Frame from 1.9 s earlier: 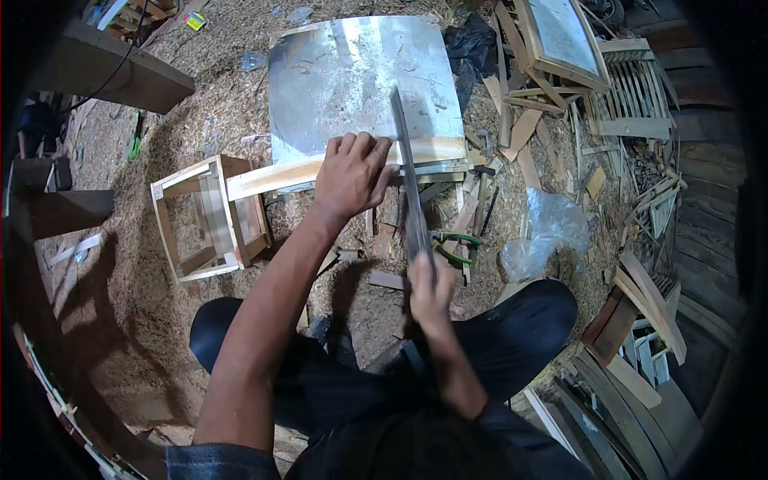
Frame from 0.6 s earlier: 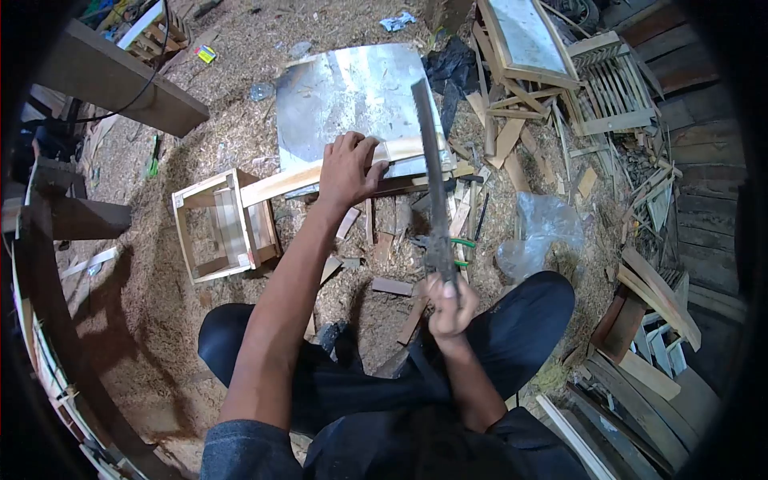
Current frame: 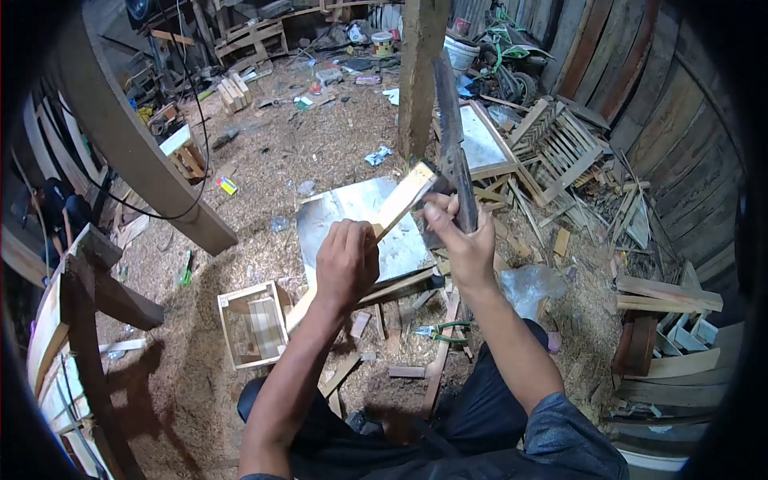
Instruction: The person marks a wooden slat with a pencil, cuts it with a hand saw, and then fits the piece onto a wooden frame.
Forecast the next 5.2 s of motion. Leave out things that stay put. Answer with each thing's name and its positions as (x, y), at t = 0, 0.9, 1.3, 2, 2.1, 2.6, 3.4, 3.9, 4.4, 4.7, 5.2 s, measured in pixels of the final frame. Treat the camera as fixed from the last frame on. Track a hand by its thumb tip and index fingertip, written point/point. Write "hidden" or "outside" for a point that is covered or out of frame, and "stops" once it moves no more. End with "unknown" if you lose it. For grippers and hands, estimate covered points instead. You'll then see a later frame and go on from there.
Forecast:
long pale wooden slat: (362, 244) (404, 280) (397, 308) (358, 298) (355, 295) (375, 285) (388, 295) (389, 294) (389, 299) (390, 305) (356, 266)
hand saw: (455, 150) (486, 168) (485, 171) (406, 222) (396, 230) (418, 223) (402, 236) (398, 260) (388, 236) (396, 237) (409, 232)
left hand: (367, 239)/(366, 235) (412, 276)/(407, 248) (416, 271)/(411, 241) (315, 227)/(352, 211) (309, 226)/(343, 208) (377, 256)/(372, 239) (369, 248)/(379, 251) (373, 248)/(372, 242) (360, 250)/(359, 249) (356, 247)/(356, 248) (279, 219)/(283, 222)
right hand: (429, 210)/(444, 212) (439, 229)/(458, 231) (433, 237)/(454, 237) (387, 287)/(410, 284) (379, 296)/(394, 289) (392, 276)/(411, 270) (381, 289)/(400, 273) (386, 282)/(393, 272) (391, 274)/(394, 272) (394, 275)/(399, 269) (409, 268)/(413, 262)

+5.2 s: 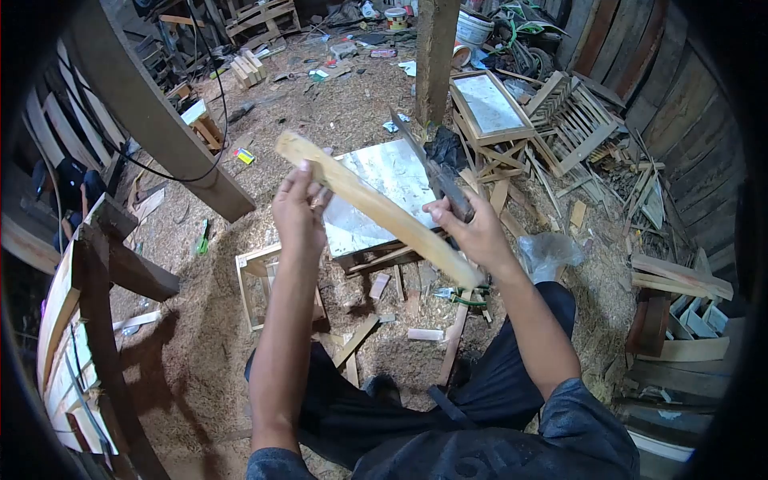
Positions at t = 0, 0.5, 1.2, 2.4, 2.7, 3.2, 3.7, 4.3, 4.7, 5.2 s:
long pale wooden slat: (382, 208) (343, 183) (342, 177) (364, 191) (396, 178) (393, 239) (369, 278) (404, 223) (418, 221) (432, 196)
hand saw: (434, 172) (461, 157) (483, 143) (410, 211) stops
wooden box frame: (276, 288) (276, 288) (276, 288) (276, 288) (276, 288) (285, 284) (295, 303) (334, 201) (353, 200) (352, 196)
left hand: (305, 161)/(309, 166) (238, 182)/(247, 180) (301, 182)/(299, 172) (343, 205)/(345, 201) (339, 250)/(327, 254) (301, 271)/(306, 274) (300, 266)/(316, 271) (381, 173)/(380, 183) (311, 204)/(303, 197) (315, 201)/(301, 179)
right hand: (434, 210)/(438, 207) (458, 190)/(464, 185) (456, 190)/(468, 167) (403, 172)/(397, 178) (432, 148)/(425, 149) (364, 220)/(370, 219) (337, 283)/(347, 255) (376, 211)/(379, 205) (394, 197)/(395, 193) (391, 192)/(385, 174)

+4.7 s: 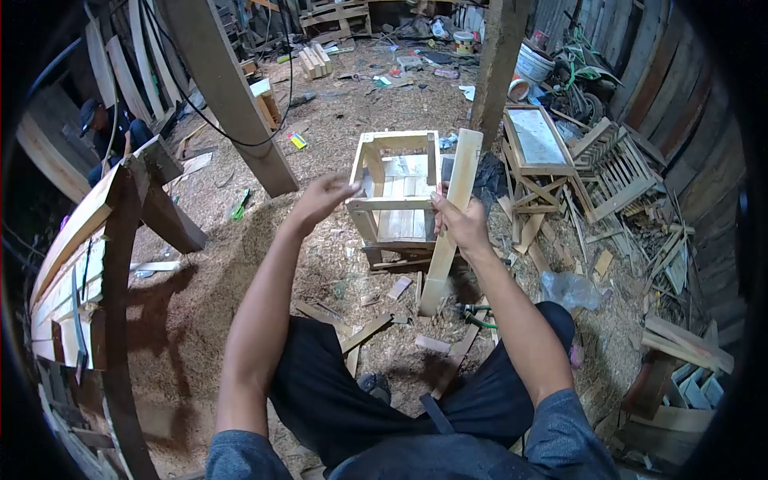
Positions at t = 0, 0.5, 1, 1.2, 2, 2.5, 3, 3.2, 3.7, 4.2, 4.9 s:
long pale wooden slat: (451, 222) (469, 200) (460, 177) (460, 176) (460, 179) (459, 180) (459, 180) (460, 178) (455, 171) (367, 159) (335, 178)
left hand: (356, 186)/(350, 180) (362, 183)/(353, 162) (368, 187)/(367, 179) (369, 189)/(368, 181) (366, 187)/(367, 178) (367, 188)/(362, 188) (368, 193)/(365, 187) (368, 189)/(364, 178) (367, 175)/(369, 177) (375, 120)/(378, 121) (332, 177)/(330, 171)
right hand: (434, 195)/(435, 193) (432, 188)/(430, 173) (427, 178)/(422, 166) (459, 172)/(451, 159) (464, 183)/(459, 167) (465, 183)/(460, 168) (464, 182)/(460, 169) (464, 179)/(457, 167) (460, 173)/(455, 159) (430, 135)/(435, 115) (415, 173)/(413, 162)

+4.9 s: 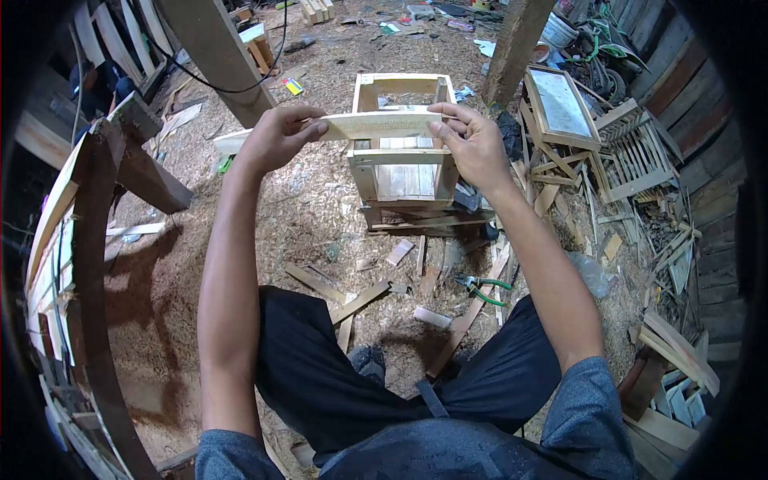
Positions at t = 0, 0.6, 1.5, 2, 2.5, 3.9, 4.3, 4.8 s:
left hand: (326, 126)/(324, 119) (332, 129)/(328, 119) (336, 120)/(334, 111) (333, 123)/(330, 113) (334, 126)/(331, 116) (346, 148)/(340, 114) (345, 145)/(339, 112) (350, 145)/(349, 116)
right hand: (431, 126)/(429, 112) (445, 131)/(444, 123) stops

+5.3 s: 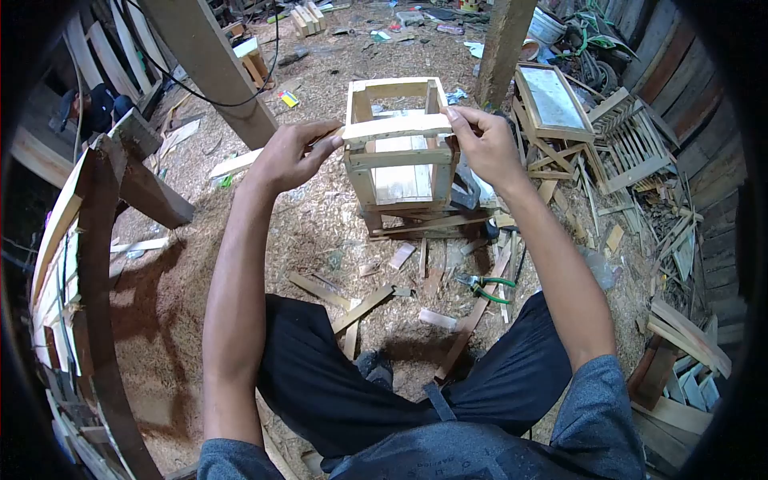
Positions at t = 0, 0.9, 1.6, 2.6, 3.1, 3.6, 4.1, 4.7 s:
left hand: (342, 140)/(337, 126) (340, 145)/(339, 122) (344, 149)/(341, 126) (346, 154)/(343, 128) (345, 152)/(343, 127) (366, 171)/(369, 135) (366, 169)/(367, 134) (363, 165)/(367, 134)
right hand: (449, 114)/(443, 113) (444, 139)/(434, 116) (444, 138)/(436, 124) (426, 162)/(427, 129) (431, 150)/(426, 128) (430, 150)/(425, 128) (430, 152)/(428, 126) (444, 151)/(449, 133)

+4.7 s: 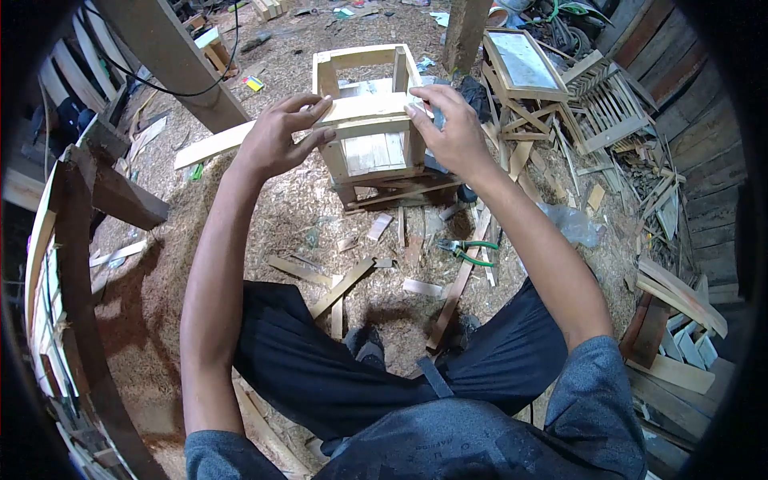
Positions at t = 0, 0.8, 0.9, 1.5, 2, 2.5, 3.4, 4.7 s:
long pale wooden slat: (296, 121) (459, 242) (459, 244) (459, 230) (457, 187) (287, 112) (291, 118) (290, 121)
dark pencil: (499, 234) (499, 234) (499, 234) (498, 231) (518, 197) (443, 50) (387, 69) (435, 54)
left hand: (328, 134)/(330, 102) (489, 219)/(482, 214) (486, 223)/(480, 217) (489, 215)/(482, 207) (498, 185)/(495, 161) (324, 106)/(325, 87) (320, 117)/(321, 97) (317, 123)/(331, 98)
right hand: (411, 111)/(415, 94) (511, 228)/(507, 228) (507, 233)/(505, 233) (503, 227)/(506, 230) (509, 204)/(511, 208) (431, 48)/(423, 37) (407, 99)/(398, 82) (421, 57)/(416, 45)

